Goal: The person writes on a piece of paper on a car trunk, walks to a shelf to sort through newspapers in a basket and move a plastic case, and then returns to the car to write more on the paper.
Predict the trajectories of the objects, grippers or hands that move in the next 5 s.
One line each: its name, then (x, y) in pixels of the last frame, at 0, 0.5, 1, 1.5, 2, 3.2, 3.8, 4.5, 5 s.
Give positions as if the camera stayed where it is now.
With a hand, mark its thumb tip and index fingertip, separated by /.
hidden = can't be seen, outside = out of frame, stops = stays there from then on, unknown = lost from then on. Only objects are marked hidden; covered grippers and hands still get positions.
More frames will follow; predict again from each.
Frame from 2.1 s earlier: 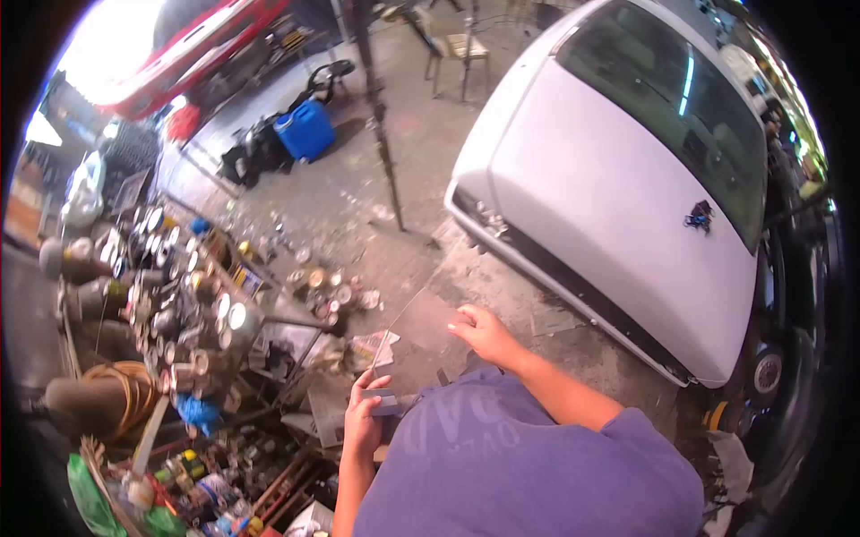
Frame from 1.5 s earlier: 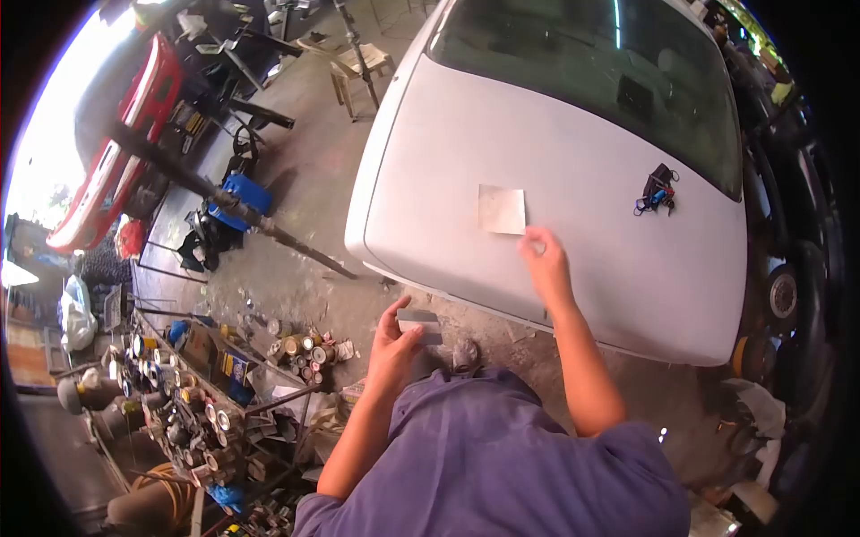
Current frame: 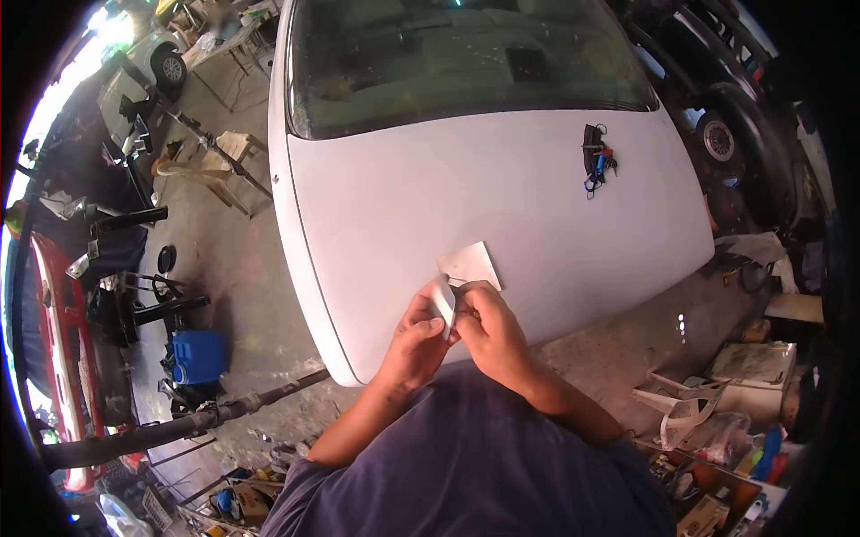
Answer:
dark gray rounded card: (443, 305) (429, 297) (458, 338) (424, 294) (402, 285) stops
strip of masking tape: hidden hidden (467, 295) (529, 229) stops
green pen: (458, 281) (482, 307) (506, 334) (511, 316) (514, 302) (481, 255) (474, 253) (475, 256) (476, 261)
left hand: (433, 312)/(446, 279) (429, 311)/(421, 281) (436, 344)/(447, 338) (423, 308)/(413, 285) (394, 283)/(373, 261) (460, 314)/(447, 281) stops
right hand: (460, 313)/(464, 309) (453, 313)/(459, 307) (483, 274)/(479, 285) (529, 248)/(543, 249) (504, 247)/(486, 258) (452, 259)/(458, 257) stops

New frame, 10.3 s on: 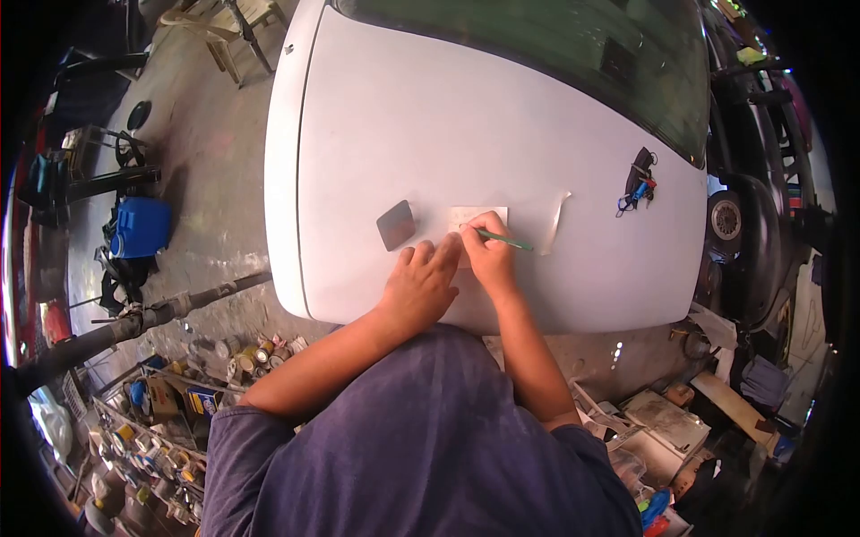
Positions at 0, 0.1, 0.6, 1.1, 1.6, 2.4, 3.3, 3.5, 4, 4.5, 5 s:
green pen: (500, 238) (499, 237) (497, 238) (508, 236) (506, 237) (508, 237) (510, 238) (510, 238) (528, 239) (519, 238) (521, 240)
right hand: (464, 226)/(473, 231) (465, 225)/(474, 231) (464, 227)/(472, 233) (470, 225)/(477, 233) (468, 226)/(477, 231) (470, 225)/(478, 232) (474, 227)/(482, 232) (476, 227)/(483, 231) (495, 224)/(500, 227) (483, 224)/(491, 231) (484, 227)/(492, 233)

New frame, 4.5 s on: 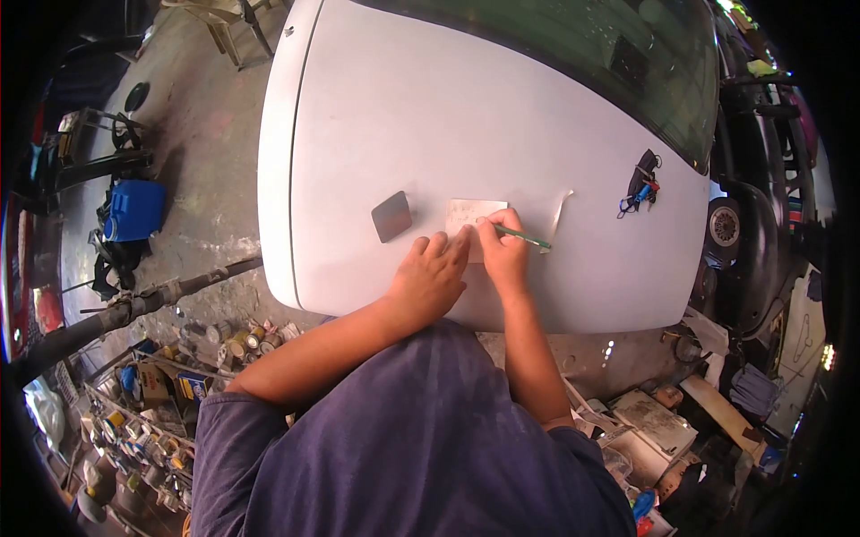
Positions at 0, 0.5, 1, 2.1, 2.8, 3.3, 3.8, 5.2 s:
green pen: (519, 235) (520, 238) (527, 237) (529, 237) (534, 241) (532, 242) (538, 243) (540, 241)
left hand: (457, 284)/(464, 239) (457, 284)/(463, 240) (456, 282)/(465, 240) (468, 283)/(474, 242) (472, 284)/(480, 246) stops
right hand: (482, 219)/(490, 226) (483, 222)/(491, 229) (490, 218)/(496, 227) (495, 220)/(501, 228) (501, 222)/(507, 230) (499, 221)/(505, 228) (501, 225)/(506, 230) (508, 223)/(513, 230)

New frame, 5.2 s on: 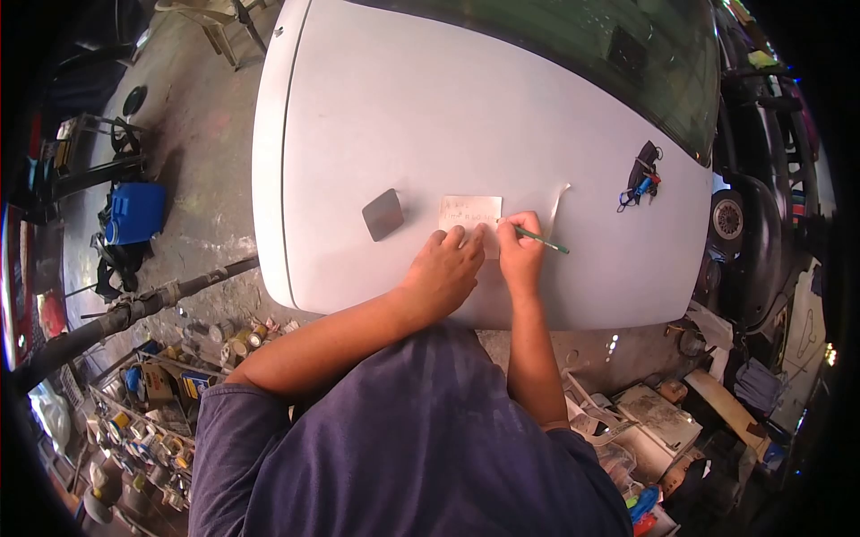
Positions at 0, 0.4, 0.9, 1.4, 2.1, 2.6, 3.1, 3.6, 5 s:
green pen: (536, 236) (539, 237) (553, 261) (551, 306) (502, 339) (470, 417) (486, 437) (483, 428) (496, 235)
left hand: (469, 281)/(474, 245) (467, 281)/(475, 244) (463, 292)/(476, 251) (534, 493)/(591, 478) (413, 412)/(415, 384) (400, 426)/(398, 427) (441, 430)/(435, 429) (405, 421)/(399, 418) (458, 291)/(450, 256)
right hand: (503, 219)/(508, 226) (505, 219)/(510, 225) (530, 237)/(533, 237) (539, 274)/(545, 259) (478, 316)/(473, 294) (437, 416)/(422, 410) (454, 438)/(444, 437) (455, 433)/(445, 425) (465, 233)/(471, 233)

